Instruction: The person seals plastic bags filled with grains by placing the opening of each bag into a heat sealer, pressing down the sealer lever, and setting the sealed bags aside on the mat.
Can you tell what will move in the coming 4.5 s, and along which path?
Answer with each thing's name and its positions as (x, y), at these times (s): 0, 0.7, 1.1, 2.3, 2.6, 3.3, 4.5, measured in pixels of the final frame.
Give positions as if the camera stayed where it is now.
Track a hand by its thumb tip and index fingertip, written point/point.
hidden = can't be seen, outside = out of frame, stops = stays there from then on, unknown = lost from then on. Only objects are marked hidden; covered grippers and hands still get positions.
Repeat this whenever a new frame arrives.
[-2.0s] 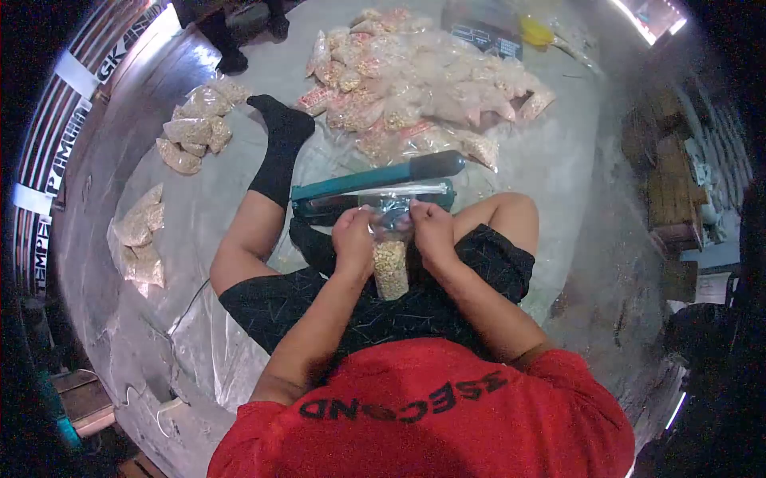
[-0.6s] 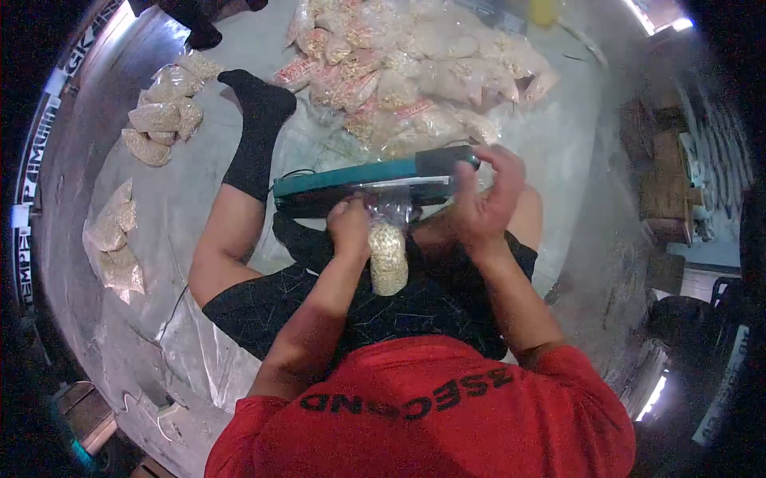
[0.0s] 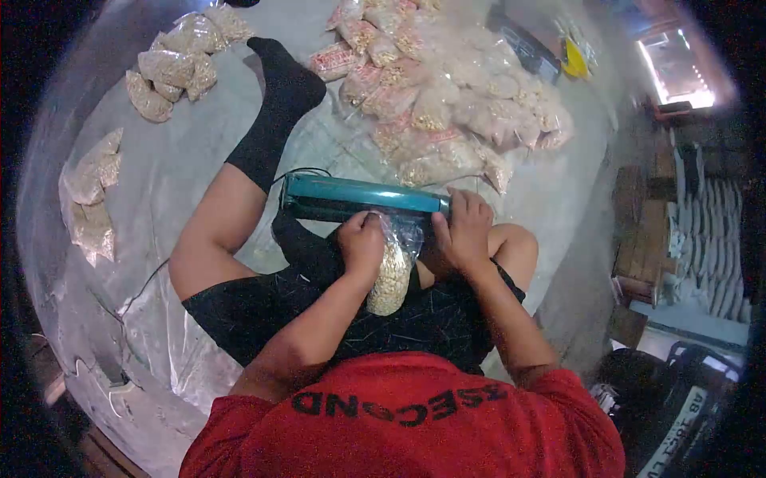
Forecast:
clear plastic bag of grains: (393, 268) (390, 253) (394, 261) (426, 299) (395, 328) (225, 265) hidden
left hand: (375, 214)/(385, 219) (373, 212)/(381, 217) (374, 214)/(381, 217) (423, 279)/(428, 280) (342, 363)/(374, 342) (163, 216)/(173, 194) (243, 180)/(231, 162)
right hand: (433, 216)/(454, 188) (423, 233)/(450, 186) (421, 232)/(451, 184) (398, 325)/(420, 275) (386, 355)/(373, 317) (388, 382)/(379, 362) (510, 230)/(516, 234)

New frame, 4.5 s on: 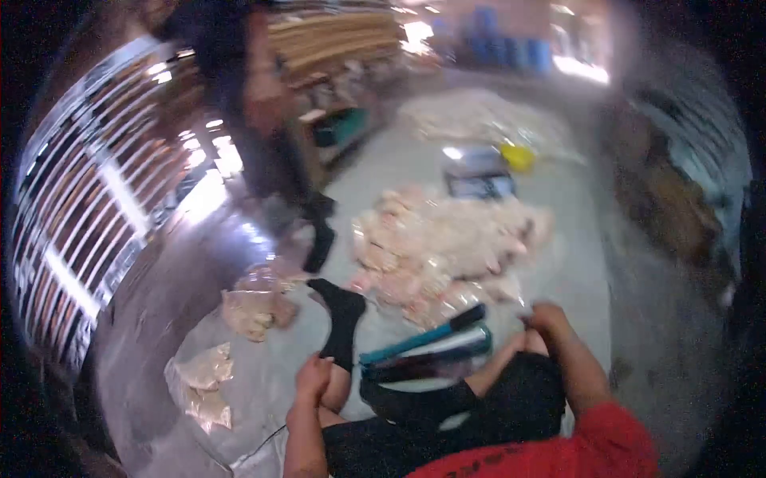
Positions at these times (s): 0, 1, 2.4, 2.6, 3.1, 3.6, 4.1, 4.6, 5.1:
clear plastic bag of grains: hidden hidden (445, 410) (445, 406) (447, 399) (449, 398) (453, 396) (447, 392) (447, 392)
left hand: (330, 359)/(320, 353) (319, 407)/(301, 404) (425, 404)/(426, 401) (424, 400)/(422, 397) (424, 392)/(424, 389) (427, 393)/(425, 389) (429, 388)/(429, 387) (423, 362)/(423, 366) (419, 357)/(421, 359)
right hand: (522, 319)/(534, 318) (542, 224)/(543, 222) (461, 389)/(462, 387) (461, 385)/(460, 380) (462, 375)/(462, 370) (469, 370)/(465, 362) (472, 367)/(471, 365) (458, 348)/(457, 355) (454, 348)/(451, 350)

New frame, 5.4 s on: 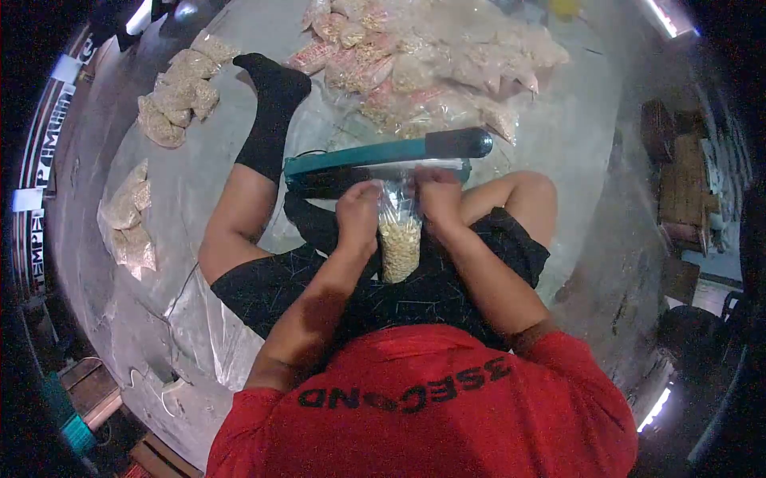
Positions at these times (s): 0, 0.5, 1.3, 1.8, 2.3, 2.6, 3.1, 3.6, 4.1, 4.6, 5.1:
teal heat sealer: (377, 164) (377, 164) (369, 165) (359, 165) (357, 169) (359, 169) (363, 170) (379, 165) stops
clear plastic bag of grains: (399, 234) (396, 231) (401, 231) (407, 232) (397, 209) (399, 213) (406, 234) (403, 227) (462, 248) (337, 289) (171, 85)
left hand: (375, 185)/(382, 185) (375, 181)/(380, 181) (377, 177)/(384, 179) (374, 181)/(380, 184) (374, 180)/(379, 178) (377, 186)/(383, 183) (376, 178)/(383, 181) (375, 177)/(382, 182) (414, 274)/(416, 266) (283, 235)/(313, 230) (140, 93)/(125, 87)
right hand: (417, 173)/(413, 177) (419, 174)/(419, 178) (415, 121)/(428, 103) (414, 134)/(425, 129) (405, 143)/(422, 128) (405, 142)/(421, 125) (413, 141)/(428, 130) (453, 176)/(473, 149) (409, 295)/(404, 255) (364, 361)/(360, 338) (565, 103)/(558, 102)

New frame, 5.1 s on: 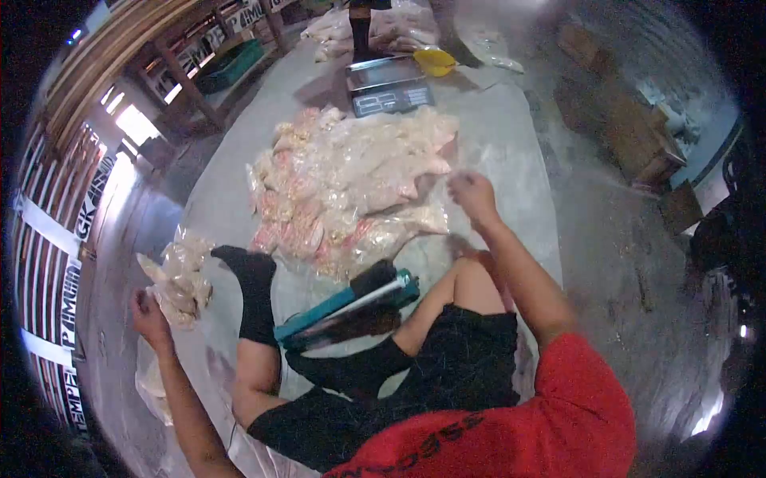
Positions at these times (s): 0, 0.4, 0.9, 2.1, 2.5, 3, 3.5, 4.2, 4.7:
teal heat sealer: (347, 311) (347, 311) (347, 311) (347, 311) (347, 311) (347, 311) (347, 311) (310, 328) (325, 320)
clear plastic bag of grains: hidden (437, 126) (421, 295) (363, 381) (372, 364) (376, 355) stops
left hand: (150, 296)/(137, 291) (279, 379)/(253, 366) (422, 357)/(397, 326) (323, 360)/(328, 357) (333, 338)/(343, 336) (338, 320)/(348, 321) (339, 318)/(345, 318) (339, 319)/(346, 322) (343, 319)/(351, 324)
right hand: (453, 179)/(450, 180) (453, 125)/(457, 124) (433, 255)/(445, 249) (371, 341)/(370, 338) (371, 316)/(371, 321) (374, 302)/(378, 304) (375, 300)/(381, 304) (357, 290)/(366, 276) (354, 277)/(362, 269)

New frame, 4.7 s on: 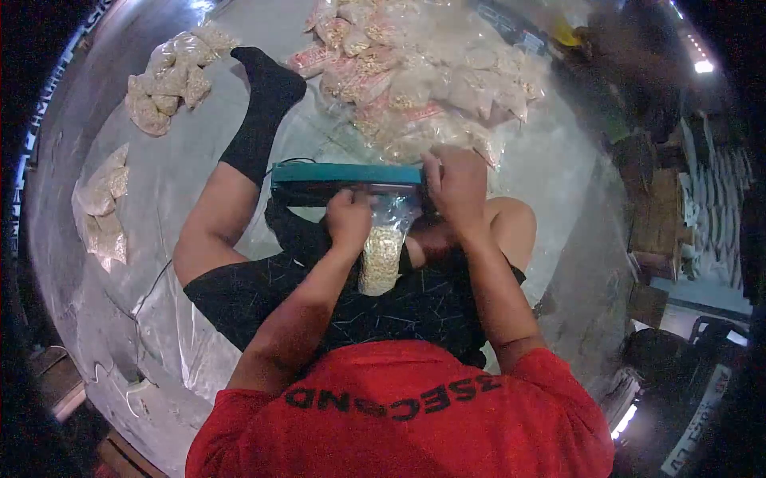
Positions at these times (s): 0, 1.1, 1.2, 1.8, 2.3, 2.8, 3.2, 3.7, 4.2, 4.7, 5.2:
clear plastic bag of grains: (384, 247) (390, 258) (393, 259) (385, 260) (384, 245) (391, 236) (392, 243) (320, 235) (326, 242) (334, 247) (151, 104)
left hand: (365, 191)/(367, 201) (374, 205)/(379, 209) (376, 206)/(378, 213) (379, 212)/(386, 215) (383, 217)/(388, 217) (384, 207)/(390, 211) (392, 231)/(404, 240) (208, 258)/(247, 224) (254, 236)/(260, 219) (284, 261)/(283, 243) (110, 90)/(111, 95)
right hand: (429, 157)/(437, 154) (413, 165)/(426, 155) (412, 166)/(425, 155) (417, 164)/(428, 159) (418, 168)/(433, 174) (436, 255)/(458, 228) (400, 294)/(409, 268) (341, 336)/(338, 315) (366, 323)/(366, 307) (366, 321)/(367, 306) (429, 282)/(428, 271)

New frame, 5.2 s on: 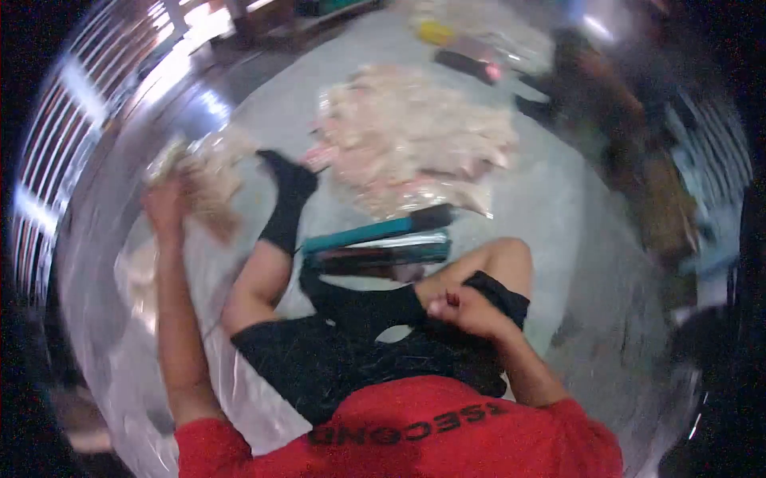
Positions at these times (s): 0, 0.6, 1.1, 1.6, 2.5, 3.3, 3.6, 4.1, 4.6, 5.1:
teal heat sealer: (377, 243) (377, 243) (377, 243) (377, 243) (377, 243) (377, 243) (377, 243) (364, 243) (358, 249) (357, 239)
clear plastic bag of grains: hidden (504, 130) (536, 177) (396, 317) (392, 300) (393, 296) (393, 296) (393, 294) (389, 285) (386, 268)
left hand: (179, 168)/(176, 173) (278, 298)/(259, 282) (452, 300)/(453, 271) (383, 316)/(379, 310) (370, 250)/(374, 258) (369, 253)/(376, 253) (371, 253)/(377, 257) (371, 255)/(376, 260) (370, 256)/(378, 259) (381, 257)/(385, 260)
right hand: (433, 310)/(433, 303) (509, 140)/(515, 135) (554, 154)/(557, 155) (414, 297)/(410, 293) (408, 250)/(408, 257) (406, 245)/(409, 252) (422, 246)/(431, 245) (407, 214)/(417, 202) (391, 213)/(391, 197) (387, 218)/(398, 198)

